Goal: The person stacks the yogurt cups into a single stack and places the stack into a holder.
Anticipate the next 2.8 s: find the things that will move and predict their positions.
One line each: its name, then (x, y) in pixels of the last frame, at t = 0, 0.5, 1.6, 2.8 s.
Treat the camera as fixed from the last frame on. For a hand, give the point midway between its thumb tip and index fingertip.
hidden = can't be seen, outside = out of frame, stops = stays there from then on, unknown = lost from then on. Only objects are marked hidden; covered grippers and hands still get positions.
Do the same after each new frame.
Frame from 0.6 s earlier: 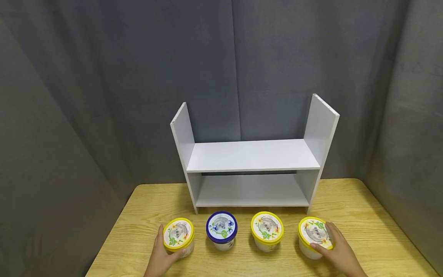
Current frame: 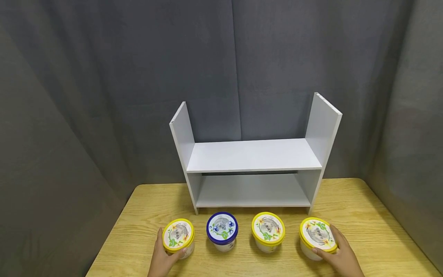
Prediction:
yogurt cup with yellow lid: (318, 239) (318, 238) (316, 228) (265, 212)
right hand: (318, 230) (320, 230) (319, 222) (269, 204)

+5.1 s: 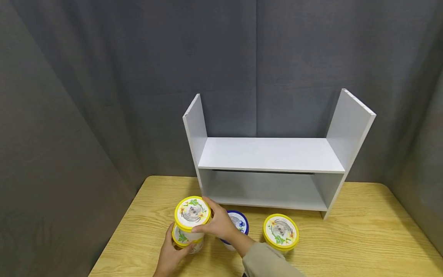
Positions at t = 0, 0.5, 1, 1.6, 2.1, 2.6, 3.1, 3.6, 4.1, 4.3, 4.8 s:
yogurt cup with yellow lid: (192, 218) (186, 218) stops

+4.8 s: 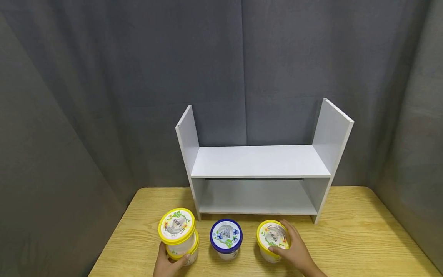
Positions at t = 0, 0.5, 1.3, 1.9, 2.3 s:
yogurt cup with yellow lid: (273, 241) (273, 241) (271, 240) (264, 232) (251, 227)
right hand: (272, 228) (273, 233) (271, 229) (265, 220) (254, 215)

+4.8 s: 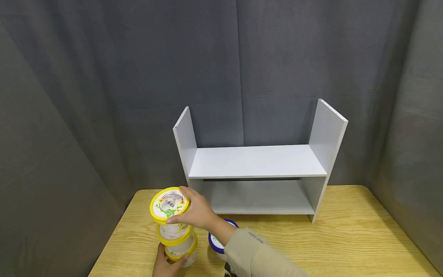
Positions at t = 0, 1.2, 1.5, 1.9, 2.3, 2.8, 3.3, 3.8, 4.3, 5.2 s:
yogurt cup with blue lid: (218, 242) (218, 242) (218, 242) (218, 242) (218, 242) (218, 242) (218, 242) (224, 236) stops
right hand: (178, 198) (179, 197) (188, 196) (204, 198) (215, 205) (225, 215) (226, 222) (227, 227) (228, 230) (229, 226)

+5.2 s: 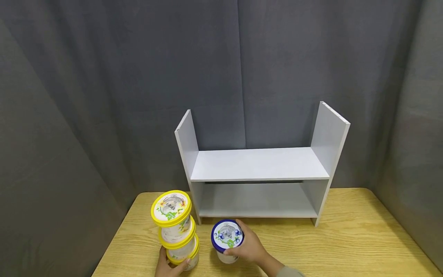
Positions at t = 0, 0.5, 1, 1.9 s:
yogurt cup with blue lid: (228, 240) (230, 227) (226, 209) (201, 188)
right hand: (231, 229) (234, 216) (230, 197) (207, 176)

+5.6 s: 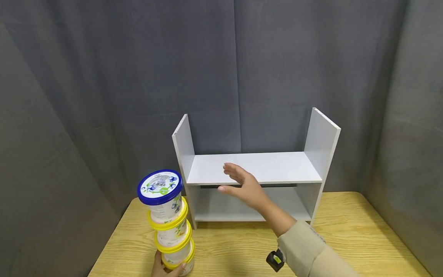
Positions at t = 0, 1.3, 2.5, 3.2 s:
right hand: (222, 173) (300, 180) (323, 164) (322, 163)

